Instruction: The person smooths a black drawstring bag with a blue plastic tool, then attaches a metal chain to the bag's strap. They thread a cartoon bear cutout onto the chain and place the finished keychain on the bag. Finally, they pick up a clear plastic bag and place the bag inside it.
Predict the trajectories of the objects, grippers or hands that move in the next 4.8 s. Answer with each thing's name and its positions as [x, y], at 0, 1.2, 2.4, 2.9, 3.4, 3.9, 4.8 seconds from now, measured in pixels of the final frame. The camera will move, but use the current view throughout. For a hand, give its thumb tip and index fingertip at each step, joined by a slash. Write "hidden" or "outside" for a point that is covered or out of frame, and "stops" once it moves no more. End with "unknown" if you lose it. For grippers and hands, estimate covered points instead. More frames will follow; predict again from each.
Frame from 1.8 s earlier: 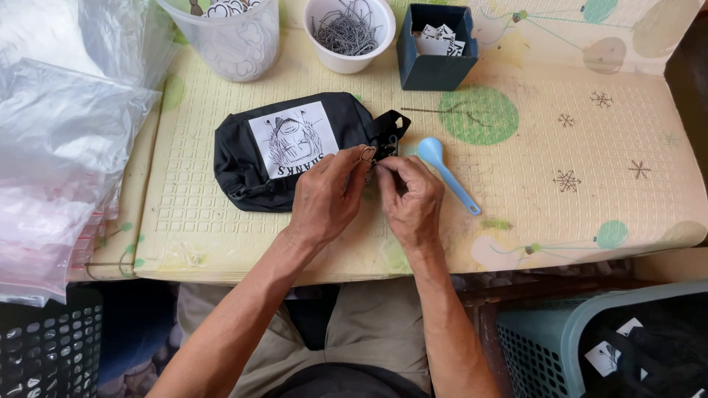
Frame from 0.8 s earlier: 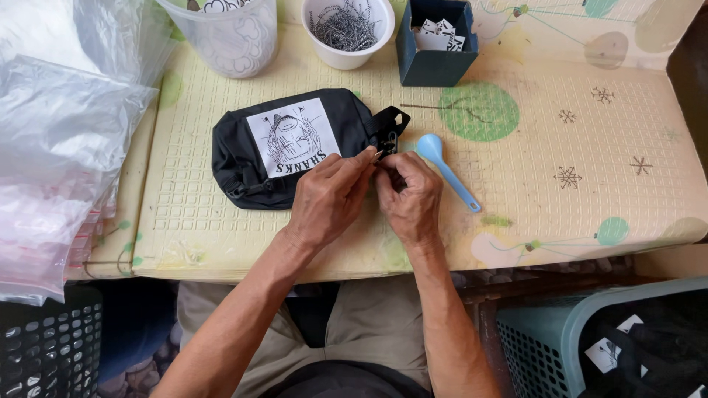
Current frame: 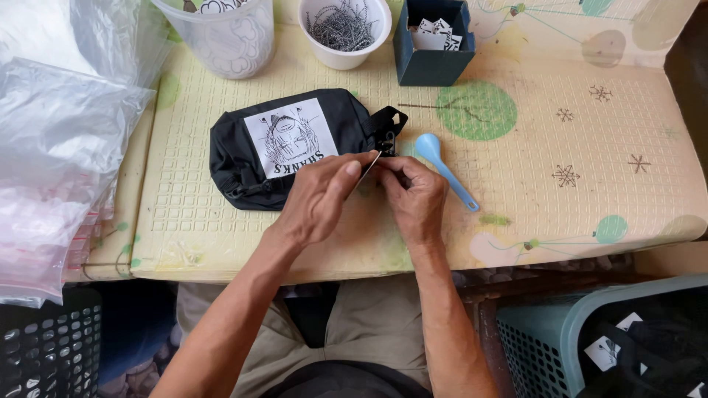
brown and white cartoon cutout: [366, 174] [361, 178] [373, 179] [372, 181] [365, 207] [371, 211] [371, 210]
left hand: [353, 160]/[377, 156] [352, 161]/[370, 153] [344, 159]/[377, 147] [346, 166]/[380, 158] [362, 174]/[363, 159] [358, 183]/[361, 179] [370, 217]/[346, 204]
right hand: [379, 166]/[375, 166] [385, 166]/[389, 163] [395, 148]/[389, 165] [397, 136]/[395, 149] [363, 180]/[376, 184] [376, 184]/[372, 177] [375, 183]/[379, 183]

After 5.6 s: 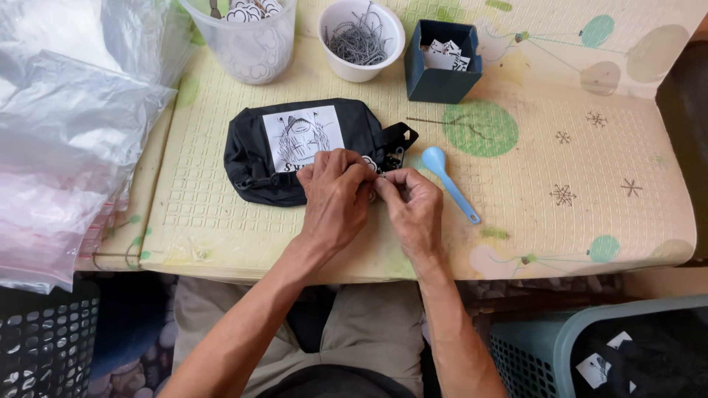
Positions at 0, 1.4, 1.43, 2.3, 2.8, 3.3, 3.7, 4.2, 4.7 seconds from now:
left hand: [370, 183]/[370, 183] [367, 176]/[363, 177] [367, 176]/[362, 178] [369, 177]/[367, 178] [368, 184]/[366, 183] [367, 172]/[366, 182] [364, 175]/[362, 180] [362, 170]/[365, 180] [364, 169]/[359, 179]

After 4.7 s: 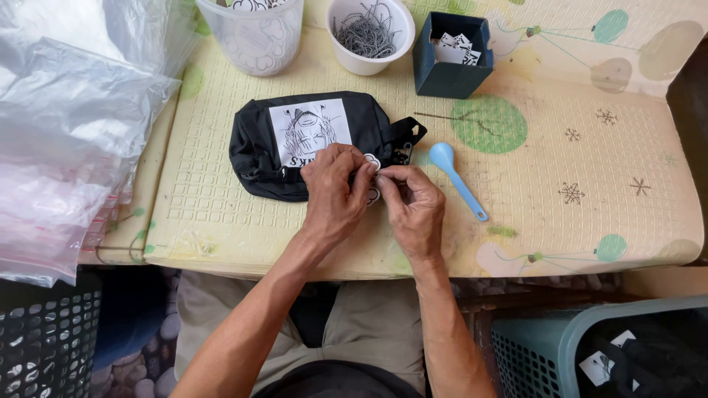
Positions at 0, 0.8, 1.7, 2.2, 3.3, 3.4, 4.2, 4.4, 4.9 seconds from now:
brown and white cartoon cutout: [372, 175] [371, 167] [370, 150] [379, 154] [402, 162] [395, 162] [366, 152] [366, 153] [364, 159]
short metal ball chain: hidden [381, 170] [406, 175] [406, 181] [408, 182] [405, 183] [394, 186] [397, 187] [386, 184]
left hand: [373, 165]/[367, 175] [378, 166]/[370, 176] [369, 180]/[385, 168] [380, 178]/[385, 175] [390, 181]/[387, 186] [392, 188]/[387, 191] [375, 178]/[380, 182] [375, 179]/[378, 183] [374, 179]/[372, 174]
right hand: [380, 176]/[380, 174] [378, 177]/[384, 171] [410, 175]/[408, 175] [417, 179]/[417, 181] [414, 183]/[410, 189] [412, 183]/[409, 190] [401, 187]/[396, 192] [406, 187]/[403, 191] [394, 184]/[393, 191]

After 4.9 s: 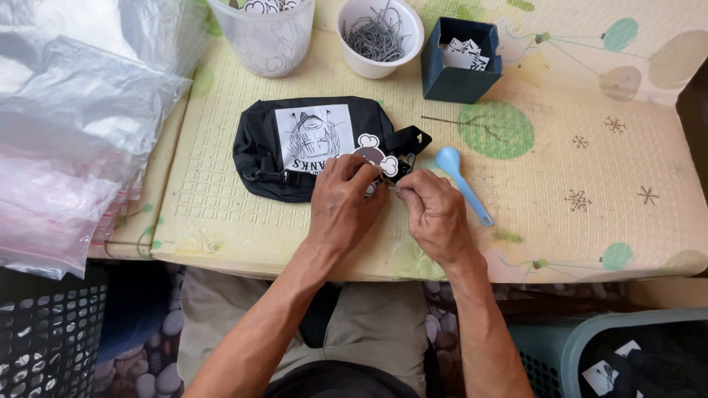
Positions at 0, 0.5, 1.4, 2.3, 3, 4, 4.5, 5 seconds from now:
brown and white cartoon cutout: [371, 161] [373, 162] [371, 161] [372, 157] [369, 151] [364, 136] [368, 147] [377, 156]
short metal ball chain: [392, 187] [393, 190] [406, 198] [406, 181] [396, 180] [383, 177] [394, 179] [405, 186]
left hand: [379, 181]/[377, 177] [383, 184]/[380, 176] [385, 179]/[378, 171] [372, 182]/[374, 176] [368, 172]/[369, 169] [351, 163]/[354, 157] [364, 169]/[366, 165] [375, 182]/[375, 176]
right hand: [400, 187]/[399, 194] [402, 189]/[401, 195] [414, 200]/[413, 203] [426, 172]/[424, 173] [406, 173]/[416, 173] [358, 203]/[360, 205] [397, 187]/[391, 176] [423, 204]/[412, 198]

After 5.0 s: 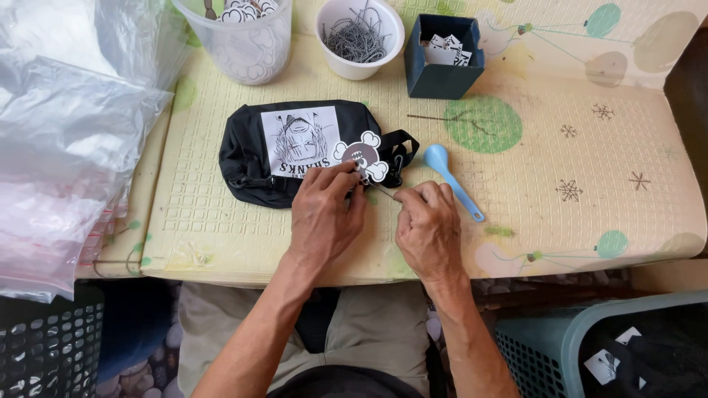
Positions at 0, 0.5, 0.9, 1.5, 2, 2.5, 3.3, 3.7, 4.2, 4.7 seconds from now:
black pouch with white SHANKS patch: [302, 153] [302, 153] [302, 153] [302, 153] [302, 153] [302, 153] [302, 153] [302, 153] [308, 164] [311, 167]
brown and white cartoon cutout: [361, 158] [358, 158] [361, 156] [356, 179] [362, 182] [361, 183] [339, 200] [339, 200] [357, 194] [347, 200]
white NAWRI label: hidden hidden hidden hidden [453, 41] [485, 18] [301, 142] [298, 151] [315, 160] [319, 173]
left hand: [360, 184]/[360, 178] [371, 179]/[353, 185] [377, 177]/[358, 167] [368, 171]/[351, 159] [369, 176]/[353, 161] [369, 174]/[353, 159] [281, 163]/[282, 154] [286, 160]/[285, 148] [289, 167]/[295, 143] [303, 174]/[305, 161]
right hand: [410, 203]/[399, 198] [414, 199]/[404, 196] [486, 42]/[478, 47] [471, 45]/[464, 49] [472, 53]/[475, 40] [504, 15]/[503, 12] [317, 119]/[302, 111] [323, 158]/[316, 160] [362, 146]/[362, 151] [317, 182]/[335, 160]

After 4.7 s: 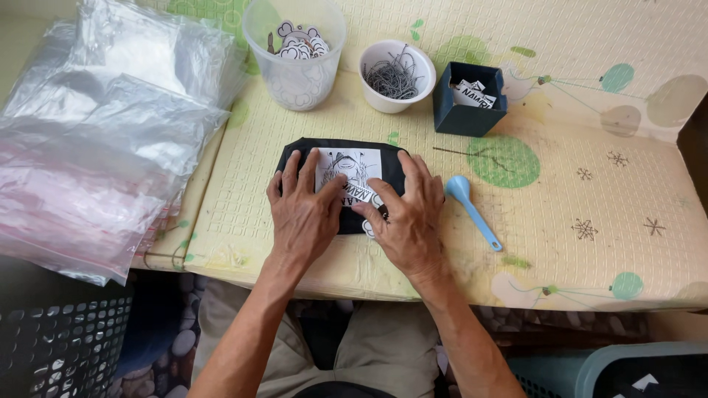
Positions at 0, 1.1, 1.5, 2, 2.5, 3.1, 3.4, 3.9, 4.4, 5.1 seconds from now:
black pouch with white SHANKS patch: [347, 187] [349, 186] [349, 186] [349, 186] [349, 186] [349, 186] [352, 184] [386, 195] [401, 196] [425, 200]
brown and white cartoon cutout: [379, 219] [391, 221] [391, 206] [384, 202] [379, 225] [379, 225] [387, 229] [422, 244] [432, 245] [456, 254]
clear plastic zip bag: hidden hidden hidden hidden [99, 171] [75, 162] [83, 168] [220, 166] [261, 178] [276, 169]
left hand: [340, 192]/[343, 181] [345, 192]/[338, 181] [343, 192]/[338, 181] [345, 193]/[337, 179] [312, 187]/[295, 168] [135, 220]/[129, 220] [164, 200]/[159, 204] [283, 163]/[271, 174] [311, 136]/[290, 123] [333, 214]/[322, 191]
right hand: [354, 200]/[372, 182] [396, 217]/[403, 205] [403, 188]/[411, 189] [394, 184]/[392, 170] [368, 196]/[386, 176] [367, 206]/[389, 178] [372, 208]/[397, 183] [404, 223]/[431, 203] [431, 209]/[475, 182] [471, 210]/[497, 184]

